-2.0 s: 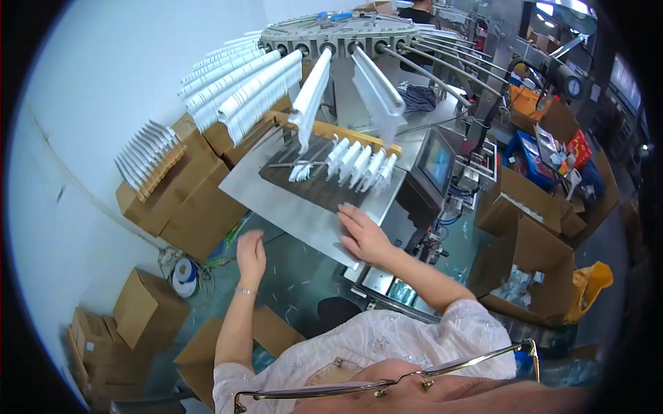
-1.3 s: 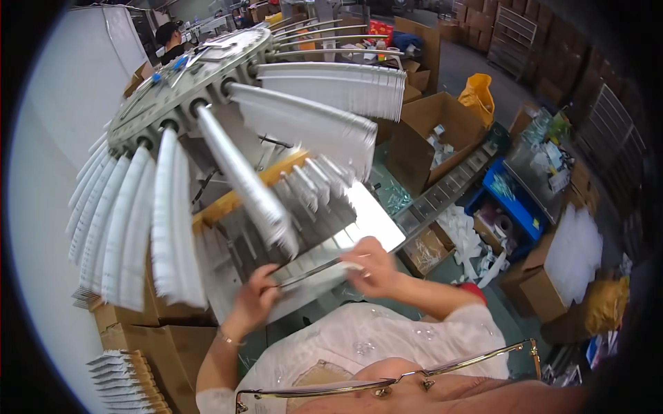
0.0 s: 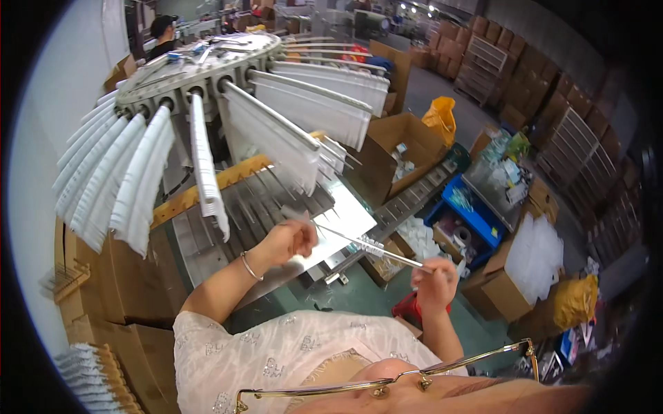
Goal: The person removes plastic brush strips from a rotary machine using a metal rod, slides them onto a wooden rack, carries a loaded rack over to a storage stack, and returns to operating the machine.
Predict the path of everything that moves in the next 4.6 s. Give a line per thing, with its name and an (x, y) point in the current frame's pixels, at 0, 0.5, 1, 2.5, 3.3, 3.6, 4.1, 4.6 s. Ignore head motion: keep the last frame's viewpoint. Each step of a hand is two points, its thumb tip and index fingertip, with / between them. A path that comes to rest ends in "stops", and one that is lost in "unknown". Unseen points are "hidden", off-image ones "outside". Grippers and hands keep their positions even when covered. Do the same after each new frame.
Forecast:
thin metal rod: (368, 246) (366, 223) (336, 228) (345, 214) (374, 216) (381, 213) (390, 217) (424, 232)
bunch of white plastic strips: hidden hidden hidden (332, 205) (354, 206) (365, 212) (378, 225) (413, 246)
left hand: (302, 213)/(313, 238) (367, 231)/(377, 241) (275, 195)/(272, 193) (289, 178)/(289, 183) (314, 189)/(319, 183) (306, 188)/(305, 164) (326, 211)/(337, 178) (374, 199)/(382, 190)
right hand: (439, 269)/(430, 267) (374, 283)/(378, 271) (373, 265)/(372, 257) (367, 237)/(363, 227) (401, 245)/(391, 241) (427, 249)/(414, 243) (440, 248)/(435, 246) (484, 256)/(473, 261)

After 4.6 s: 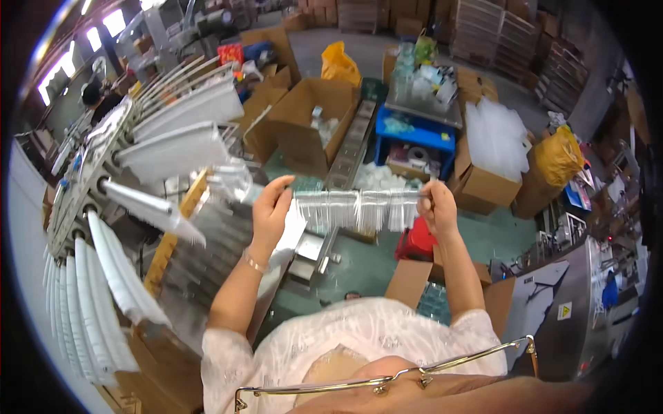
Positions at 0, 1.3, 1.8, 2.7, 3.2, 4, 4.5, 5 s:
thin metal rod: (357, 194) (320, 109) (312, 109) (296, 91) (275, 61) (197, 92) stops
bunch of white plastic strips: (357, 210) (325, 107) (319, 114) (303, 94) (277, 70) (196, 101) stops
left hand: (290, 193)/(293, 180) (274, 126)/(272, 119) (268, 130)/(266, 125) (248, 115)/(241, 111) (212, 98)/(208, 83) (271, 257)/(271, 248) (269, 270)/(270, 266) (264, 260)/(264, 255)
right hand: (435, 180)/(426, 191) (359, 82)/(357, 93) (353, 81)/(351, 93) (341, 64)/(337, 71) (330, 45)/(322, 48) (254, 56)/(247, 65) (259, 52)/(253, 69) (255, 57)/(252, 73)

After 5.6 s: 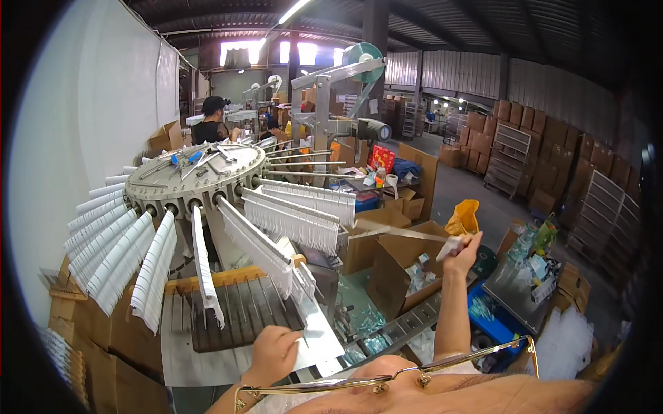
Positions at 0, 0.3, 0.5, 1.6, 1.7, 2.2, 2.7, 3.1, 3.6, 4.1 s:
thin metal rod: (406, 233) (340, 299) (335, 291) (340, 294) (353, 300) (352, 328) (311, 323) (334, 333) (335, 322) (341, 317)
bunch of white plastic strips: (302, 282) (302, 282) (302, 282) (302, 282) (302, 282) (297, 291) (290, 303) (318, 329) (327, 322) (331, 315)
left hand: (297, 344)/(301, 337) (313, 327)/(318, 304) (297, 336)/(297, 313) (301, 331)/(303, 311) (310, 326)/(312, 307) (283, 312)/(281, 308) (287, 283)/(292, 280) (292, 283)/(296, 278) (314, 308)/(321, 301) (311, 284)/(309, 280)
right hand: (483, 234)/(469, 246) (404, 244)/(380, 265) (362, 214)/(359, 209) (360, 292)/(360, 290) (374, 293)/(368, 286) (415, 355)/(410, 352) (339, 361)/(338, 352) (375, 381)/(372, 377) (359, 356)/(360, 350) (362, 347)/(362, 341)

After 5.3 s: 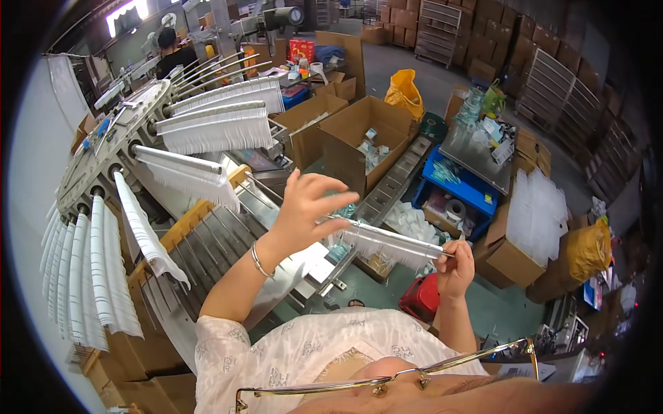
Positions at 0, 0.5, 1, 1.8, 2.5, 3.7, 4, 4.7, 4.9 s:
thin metal rod: (385, 233) (393, 231) (395, 226) (395, 197) (369, 142) (352, 138) (355, 121) (311, 67) (289, 66)
bunch of white plastic strips: (385, 244) (398, 242) (397, 238) (394, 205) (370, 146) (357, 132) (357, 120) (314, 74) (291, 72)
left hand: (348, 222)/(349, 200) (357, 217)/(362, 206) (346, 215)/(352, 207) (328, 185)/(331, 164) (315, 144)/(314, 131) (331, 112)/(323, 116) (305, 118)/(298, 119) (250, 83)/(249, 69) (271, 99)/(263, 86)
right hand: (464, 246)/(454, 251) (469, 245)/(458, 249) (472, 241)/(461, 246) (475, 193)/(460, 204) (434, 127)/(424, 138) (401, 111)/(397, 116) (403, 108)/(398, 113) (368, 60)/(359, 64) (337, 54)/(328, 58)

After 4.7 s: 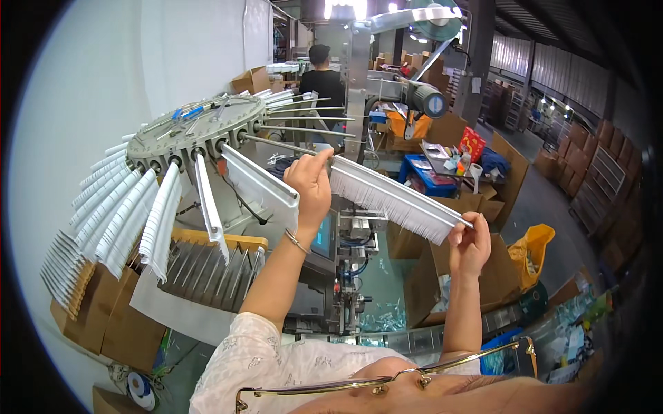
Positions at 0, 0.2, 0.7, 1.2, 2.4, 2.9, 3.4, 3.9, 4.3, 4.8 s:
thin metal rod: (402, 189) (380, 173) (321, 151) (319, 148) (423, 183) (303, 273) (298, 282) (295, 282) (289, 284) (256, 306)
bunch of white plastic strips: (394, 202) (362, 185) (302, 164) (296, 162) (293, 159) (293, 159) (290, 159) (288, 158) stops
left hand: (323, 167)/(330, 150) (331, 200)/(329, 181) (318, 332)/(328, 325) (285, 343)/(290, 336) (275, 340)/(283, 337) (256, 313)/(259, 283) (247, 315)/(248, 288) (244, 311)/(245, 288) (241, 315)/(242, 291) (211, 319)/(214, 298)
right hand: (484, 217)/(469, 217) (446, 190)/(434, 188) (392, 154)/(376, 165) (392, 156)/(374, 170) (504, 209)/(482, 215) (373, 193)/(356, 198) (354, 174)/(354, 174) (357, 180)/(359, 179) (360, 186)/(361, 186) (260, 342)/(262, 319)

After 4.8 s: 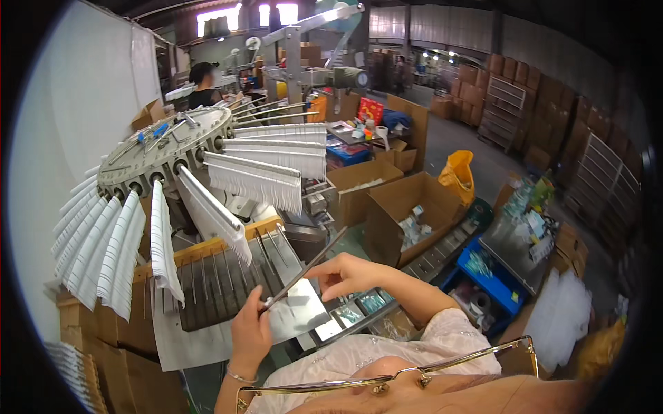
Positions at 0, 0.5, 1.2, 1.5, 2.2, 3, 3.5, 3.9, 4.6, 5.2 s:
thin metal rod: (306, 270) (242, 283) (237, 289) (263, 301) (251, 306) (250, 286) hidden hidden hidden hidden
wooden rack with metal pins: (207, 249) (207, 249) (207, 249) (207, 249) (207, 249) (207, 249) (170, 307) (79, 324) (75, 304) (75, 304)
left hand: (266, 316)/(260, 292) (205, 304)/(201, 290) (195, 316)/(195, 308) (213, 323)/(215, 316) (209, 327)/(209, 322) (130, 309)/(130, 300) (138, 367)/(137, 355) (127, 354)/(125, 350) (117, 324)/(120, 319) (124, 366)/(134, 366)
right hand: (327, 298)/(313, 282) (318, 262)/(315, 254) (299, 256)/(297, 259) (318, 286)/(314, 289) (299, 303)/(288, 282) (311, 236)/(299, 242) (217, 301)/(202, 271) (103, 321)/(104, 320) (100, 358)/(99, 357) (124, 366)/(122, 361)

